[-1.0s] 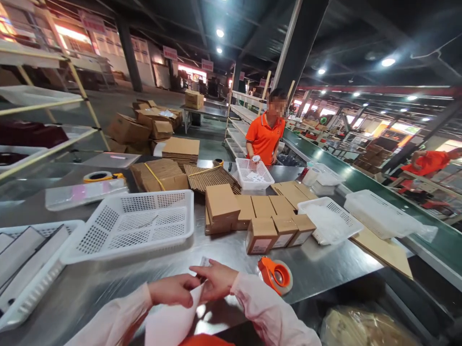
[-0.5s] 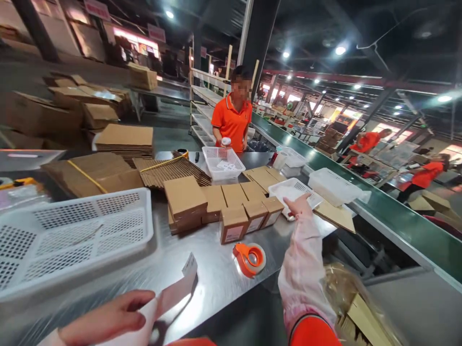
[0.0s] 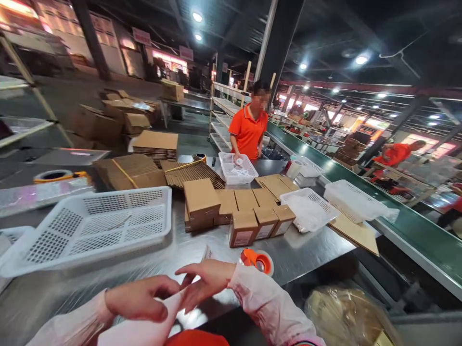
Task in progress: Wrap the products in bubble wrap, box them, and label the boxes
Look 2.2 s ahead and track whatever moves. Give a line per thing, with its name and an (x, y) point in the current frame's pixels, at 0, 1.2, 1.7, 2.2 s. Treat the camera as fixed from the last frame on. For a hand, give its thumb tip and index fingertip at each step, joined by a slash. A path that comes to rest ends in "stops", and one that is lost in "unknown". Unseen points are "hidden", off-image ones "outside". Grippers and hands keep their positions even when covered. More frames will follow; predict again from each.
strip of white shipping labels: (155, 322) (165, 337) outside outside
left hand: (157, 320)/(165, 309) outside unknown

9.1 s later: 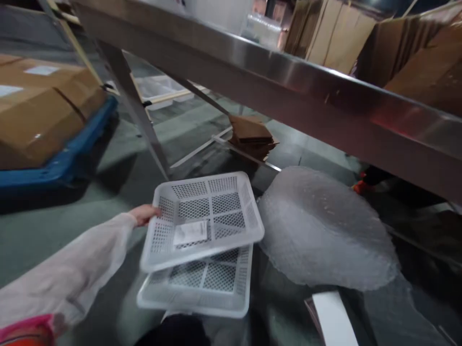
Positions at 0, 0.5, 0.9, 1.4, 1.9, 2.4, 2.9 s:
white plastic basket with paper slip: hidden (204, 258) (226, 169) (226, 169) (226, 169) hidden hidden

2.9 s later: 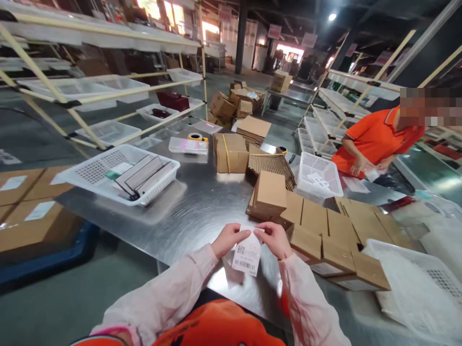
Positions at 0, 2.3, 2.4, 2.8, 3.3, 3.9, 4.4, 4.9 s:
strip of white shipping labels: (248, 253) (247, 202) (242, 202) (211, 206) (199, 213) (226, 228) (266, 237) (253, 232)
small cardboard box: (271, 192) (258, 191) (251, 191) (229, 189) stops
white shipping label: hidden (253, 186) (247, 187) (229, 183) (228, 189) stops
white shipping label: hidden hidden hidden hidden hidden (231, 216) (267, 210) (261, 197)
left hand: (253, 234)/(248, 239) (248, 183)/(245, 188) (243, 183)/(239, 187) (196, 172)/(197, 184) unknown

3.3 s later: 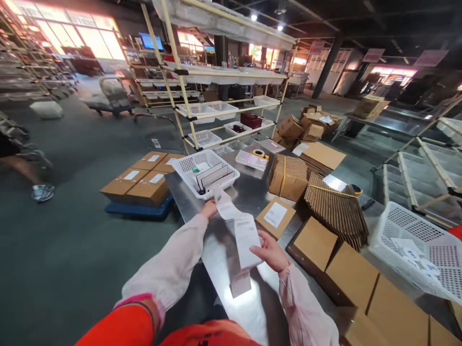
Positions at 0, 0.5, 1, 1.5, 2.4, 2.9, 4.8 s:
strip of white shipping labels: (243, 235) (264, 267) (307, 305) (291, 286) (360, 334) (336, 322) outside
white shipping label: hidden (272, 255) (317, 265) (312, 242) (317, 246) stops
white shipping label: hidden hidden hidden hidden (374, 310) (352, 277) (352, 276)
right hand: (251, 247)/(250, 233) (281, 249)/(280, 248) (326, 250)/(325, 253) (311, 237)/(314, 228) (380, 299)/(373, 301) (364, 261)/(362, 263) (397, 306)/(398, 303)

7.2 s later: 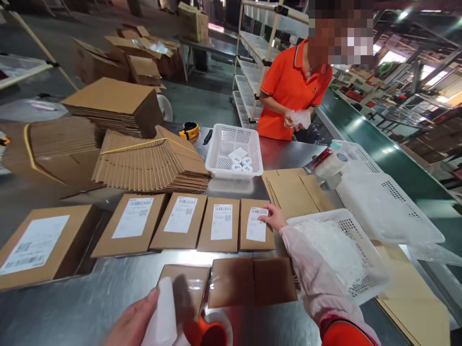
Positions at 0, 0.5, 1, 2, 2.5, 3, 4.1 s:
strip of white shipping labels: hidden (100, 342) outside hidden hidden hidden hidden
right hand: (258, 218)/(261, 210) (249, 229)/(246, 212) outside unknown

